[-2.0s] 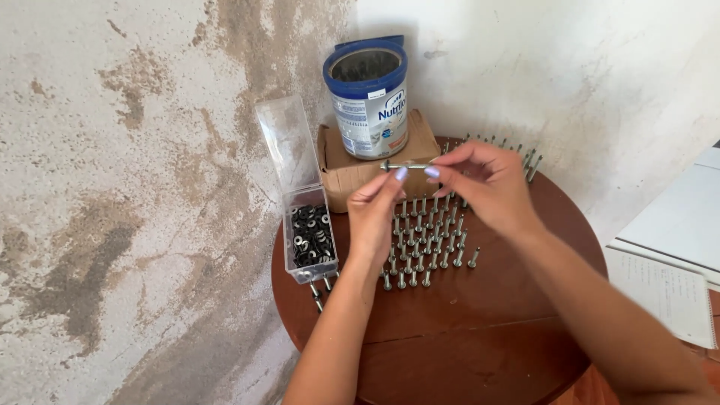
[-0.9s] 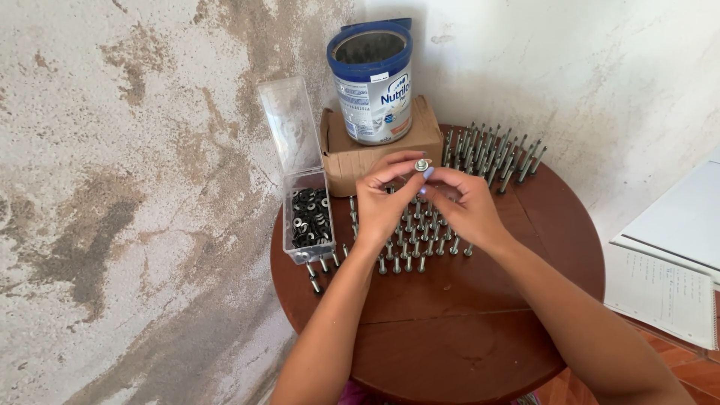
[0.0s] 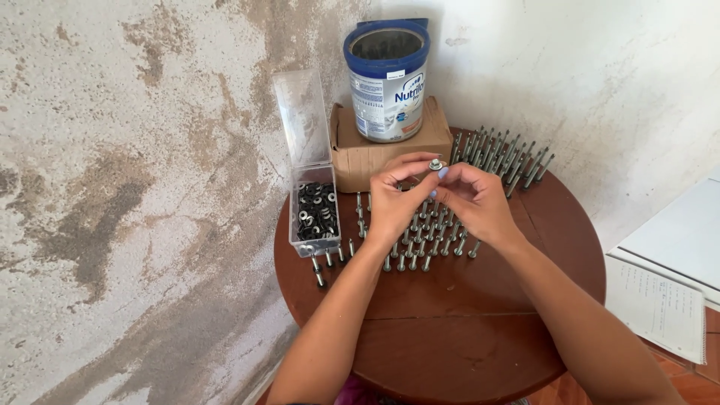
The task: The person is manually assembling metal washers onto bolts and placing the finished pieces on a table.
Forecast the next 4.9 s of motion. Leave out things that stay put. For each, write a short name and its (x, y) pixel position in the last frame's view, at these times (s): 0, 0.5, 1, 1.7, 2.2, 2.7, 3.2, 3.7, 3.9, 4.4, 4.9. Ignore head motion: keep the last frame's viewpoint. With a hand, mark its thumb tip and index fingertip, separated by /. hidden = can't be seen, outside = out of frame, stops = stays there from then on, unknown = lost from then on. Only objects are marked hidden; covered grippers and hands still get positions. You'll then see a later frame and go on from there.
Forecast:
silver bolt with washer: (435, 171) (450, 185) (451, 189) (437, 179) (430, 182) (429, 182) (429, 182) (433, 180) (435, 180) (422, 163) (399, 35)
left hand: (445, 173)/(441, 162) (458, 192)/(455, 172) (460, 195)/(460, 176) (448, 181)/(445, 167) (442, 172)/(440, 164) (443, 168)/(441, 162) (441, 170)/(439, 162) (447, 172)/(442, 163) (449, 173)/(443, 164) (422, 156)/(418, 154) (426, 164)/(423, 153)
right hand: (428, 190)/(433, 185) (444, 178)/(442, 170) (445, 177)/(444, 176) (423, 195)/(431, 192) (429, 189)/(418, 182) (426, 189)/(421, 185) (427, 189)/(420, 183) (423, 196)/(424, 188) (425, 197)/(432, 192) (440, 177)/(432, 171) (415, 26)/(425, 23)

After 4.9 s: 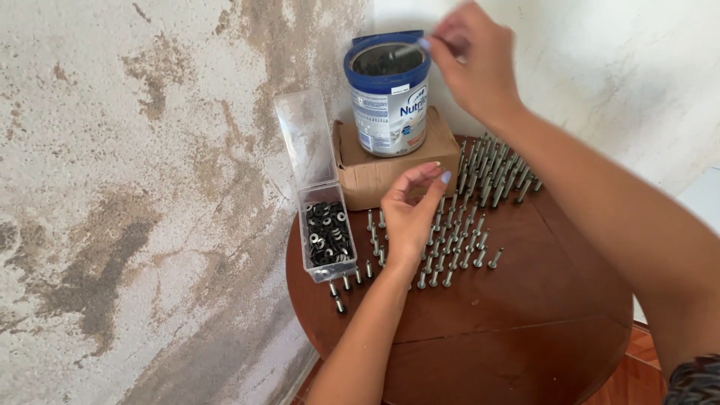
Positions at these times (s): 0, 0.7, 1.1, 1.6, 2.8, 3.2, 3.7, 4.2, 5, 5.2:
silver bolt with washer: (523, 191) (523, 191) (523, 191) (520, 190) (440, 166) (432, 182) (439, 183) (435, 185) (441, 183) (451, 187)
left hand: (444, 177)/(439, 166) (438, 176)/(435, 166) (446, 180)/(442, 170) (448, 183)/(448, 175) (442, 174)/(444, 173) (441, 171)/(437, 163) (446, 176)/(439, 166) (445, 175)/(440, 169) (448, 180)/(444, 169) (467, 189)/(462, 175)
right hand: (423, 39)/(433, 35) (411, 38)/(416, 43) (494, 183)/(492, 163) (523, 187)/(524, 176) (462, 147)/(461, 183) (429, 190)/(422, 183) (435, 195)/(432, 189) (431, 204)/(435, 193) (436, 194)/(433, 188) (446, 188)/(448, 178)

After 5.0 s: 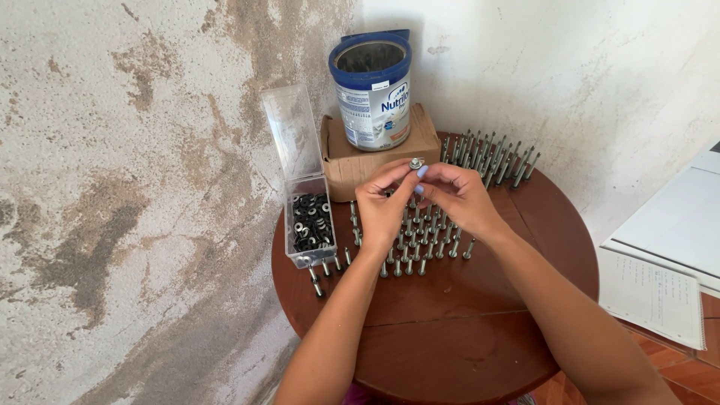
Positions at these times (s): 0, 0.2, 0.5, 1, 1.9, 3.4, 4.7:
silver bolt with washer: (416, 175) (425, 179) (431, 184) (433, 184) (430, 182) (415, 184) (420, 115)
left hand: (423, 172)/(419, 162) (439, 181)/(434, 168) (442, 186)/(442, 172) (444, 190)/(443, 176) (441, 186)/(440, 173) (429, 175)/(425, 170) (422, 164)/(415, 156)
right hand: (413, 186)/(411, 180) (423, 180)/(425, 171) (435, 175)/(429, 173) (426, 181)/(432, 182) (421, 185)/(427, 185) (405, 200)/(409, 195) (442, 124)/(439, 122)

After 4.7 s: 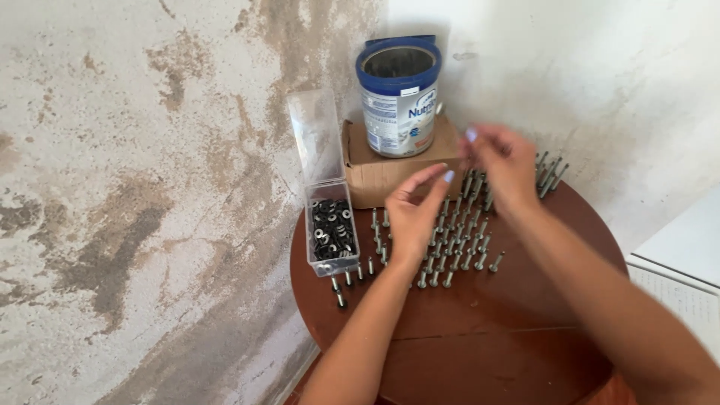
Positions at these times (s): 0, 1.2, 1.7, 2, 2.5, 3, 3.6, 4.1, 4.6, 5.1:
silver bolt with washer: (509, 197) (509, 197) (509, 197) (506, 200) (493, 144) (453, 167) (467, 187) (473, 188) (480, 197) (482, 200)
left hand: (454, 172)/(447, 164) (456, 182)/(455, 176) (453, 182)/(453, 177) (453, 182)/(454, 177) (468, 183)/(468, 180) (450, 173)/(453, 165) (464, 183)/(460, 170) (475, 190)/(468, 173) (478, 201)/(482, 188) (479, 203)/(482, 190)
right hand: (474, 132)/(470, 130) (484, 127)/(481, 125) (508, 190)/(503, 184) (509, 195)/(502, 194) (502, 144)/(495, 139) (459, 184)/(457, 179) (456, 206)/(446, 198) (454, 203)/(450, 194) (465, 190)/(465, 184) (466, 189)/(464, 184)

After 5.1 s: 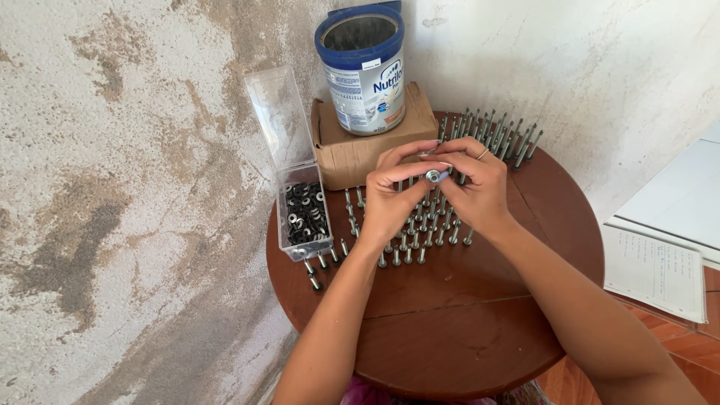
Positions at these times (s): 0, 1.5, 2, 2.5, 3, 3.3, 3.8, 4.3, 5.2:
silver bolt with washer: (433, 175) (417, 168) (414, 164) (415, 164) (434, 171) (436, 173) (434, 171) (410, 160) (424, 161)
left hand: (442, 177)/(443, 164) (429, 163)/(427, 155) (423, 158)/(419, 151) (426, 161)/(422, 149) (441, 175)/(441, 157) (442, 176)/(442, 161) (441, 177)/(444, 160) (424, 159)/(422, 145) (414, 152)/(416, 146)
right hand: (431, 164)/(428, 160) (414, 185)/(423, 180) (416, 175)/(407, 174) (415, 179)/(416, 175) (426, 166)/(423, 162) (432, 164)/(430, 162) (431, 168)/(437, 168) (416, 172)/(415, 171) (422, 167)/(431, 162)

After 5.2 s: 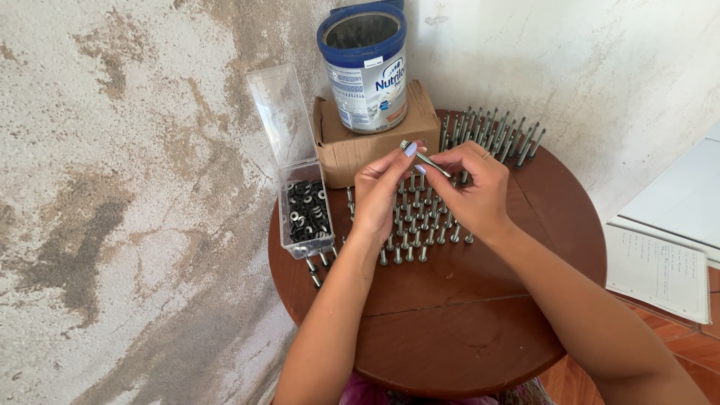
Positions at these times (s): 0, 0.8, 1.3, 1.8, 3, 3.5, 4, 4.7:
silver bolt with washer: (425, 159) (431, 164) (435, 89) (368, 26) hidden hidden hidden hidden
silver bolt with washer: (524, 152) (524, 152) hidden hidden (523, 153) (531, 160) (405, 139) (417, 158)
left hand: (416, 149)/(417, 143) (422, 153)/(427, 159) (434, 153)/(437, 154) (434, 160)/(444, 164) (436, 164)/(445, 167) (438, 164)/(443, 164) (413, 146)/(416, 143) (424, 156)/(421, 143)
right hand: (423, 165)/(432, 159) (426, 165)/(435, 160) (427, 89)/(430, 87) (369, 21)/(363, 14) (545, 132)/(533, 143) (538, 150)/(536, 150) (433, 136)/(420, 128) (415, 174)/(412, 160)

